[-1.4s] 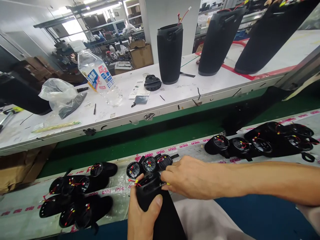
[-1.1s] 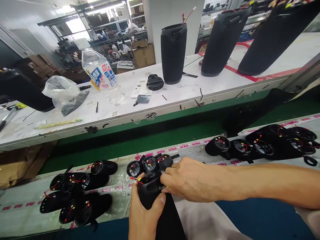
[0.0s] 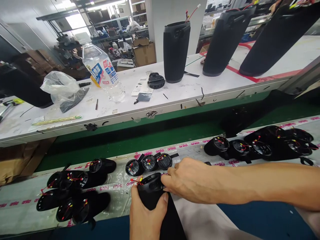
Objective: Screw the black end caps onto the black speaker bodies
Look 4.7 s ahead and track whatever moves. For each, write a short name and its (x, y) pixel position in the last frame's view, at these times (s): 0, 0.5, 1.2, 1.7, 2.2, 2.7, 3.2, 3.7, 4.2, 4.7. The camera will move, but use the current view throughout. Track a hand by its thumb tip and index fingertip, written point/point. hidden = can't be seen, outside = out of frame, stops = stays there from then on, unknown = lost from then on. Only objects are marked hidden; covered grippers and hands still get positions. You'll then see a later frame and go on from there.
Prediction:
left hand: (160, 188)/(142, 180) (155, 189)/(142, 174) (144, 193)/(145, 174) (147, 193)/(142, 175) (150, 193)/(142, 174) (147, 193)/(145, 174) (151, 193)/(145, 172) (148, 192)/(144, 172) (149, 193)/(146, 172) (153, 192)/(145, 173)
right hand: (171, 186)/(173, 187) (165, 188)/(172, 185) (160, 191)/(166, 186) (162, 190)/(169, 186) (163, 190)/(169, 186) (162, 190)/(168, 184) (163, 190)/(168, 182) stops

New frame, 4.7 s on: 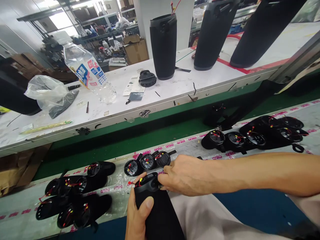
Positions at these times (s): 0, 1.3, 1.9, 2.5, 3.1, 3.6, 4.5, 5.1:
black fabric-covered speaker body: (158, 209) (157, 203) (155, 201) (157, 208) (158, 207) stops
yellow and black utility knife: hidden (165, 177) (177, 191) (169, 185) (186, 167) (191, 168) hidden hidden
left hand: (150, 193)/(143, 174) (140, 182)/(134, 176) (143, 195)/(146, 179) (156, 196)/(141, 176) (157, 193)/(142, 176) (158, 193)/(144, 178) (157, 192)/(141, 175) (157, 191)/(142, 175)
right hand: (162, 189)/(168, 182) (155, 199)/(155, 169) (161, 187)/(159, 180) (175, 179)/(174, 186) (179, 178)/(174, 183) (180, 181)/(174, 184) (177, 177)/(172, 185) (178, 175)/(173, 181)

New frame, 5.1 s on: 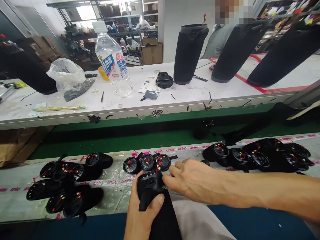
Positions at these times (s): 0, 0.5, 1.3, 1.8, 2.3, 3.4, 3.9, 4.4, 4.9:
right hand: (181, 179)/(175, 184) (179, 181)/(174, 186) (178, 181)/(175, 185) (177, 180)/(175, 184) (181, 180)/(176, 184) (172, 186)/(171, 189) (177, 180)/(174, 183) (180, 186)/(173, 188) (179, 186)/(174, 188)

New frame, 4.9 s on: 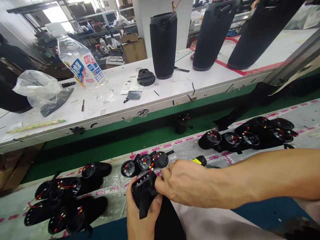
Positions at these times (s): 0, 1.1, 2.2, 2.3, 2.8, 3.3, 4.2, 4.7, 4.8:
yellow and black utility knife: (189, 169) (183, 157) (191, 161) (189, 161) (181, 157) (181, 154) (182, 168) stops
left hand: (154, 190)/(137, 178) (156, 191)/(139, 173) (157, 190)/(139, 175) (155, 189)/(138, 175) (154, 192)/(142, 171) (156, 192)/(143, 170) (156, 193)/(144, 174) stops
right hand: (175, 182)/(170, 185) (170, 173)/(168, 177) (177, 177)/(171, 181) (175, 178)/(169, 181) (170, 167)/(170, 171) (168, 169)/(168, 170) (166, 183)/(171, 179) (172, 180)/(172, 182) (173, 178)/(173, 181)

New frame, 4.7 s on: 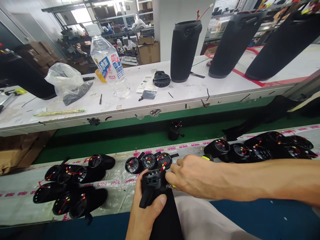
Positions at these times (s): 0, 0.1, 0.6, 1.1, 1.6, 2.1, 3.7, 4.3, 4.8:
yellow and black utility knife: (189, 171) (189, 171) (190, 169) (198, 171) (177, 181) (176, 184) (168, 190) (182, 195) (167, 184)
left hand: (162, 191)/(148, 171) (162, 191)/(148, 171) (163, 190)/(149, 170) (165, 191)/(149, 171) (161, 187)/(145, 169) (162, 189)/(144, 170) (134, 181)/(133, 181) (142, 189)/(139, 173) (151, 189)/(137, 172)
right hand: (178, 180)/(178, 182) (179, 178)/(178, 181) (178, 177)/(178, 179) (193, 182)/(190, 189) (170, 185)/(177, 181) (177, 184)/(181, 189) (157, 205)/(158, 182) (163, 194)/(158, 185) (165, 187)/(170, 186)

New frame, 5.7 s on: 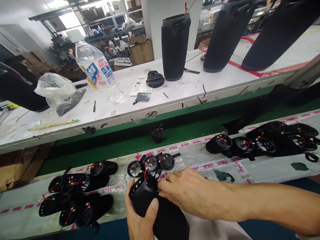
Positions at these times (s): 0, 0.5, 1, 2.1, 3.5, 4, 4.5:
black fabric-covered speaker body: (157, 209) (151, 209) (157, 212) (154, 213) (140, 182) hidden hidden
yellow and black utility knife: hidden hidden hidden (174, 199) (161, 138) (168, 163) (172, 185)
black fabric-covered speaker body: (158, 133) (158, 133) (158, 133) (158, 133) (141, 142) (152, 191) (157, 204)
left hand: (152, 193)/(132, 181) (151, 191)/(124, 186) (144, 196)/(134, 182) (131, 201)/(131, 189) (130, 174)/(124, 168) (149, 186)/(148, 167) (156, 193)/(145, 178)
right hand: (165, 192)/(169, 194) (173, 200)/(169, 205) (160, 193)/(166, 192) (166, 222)/(164, 194) (156, 142)/(156, 140) (167, 171)/(162, 162) (173, 188)/(176, 187)

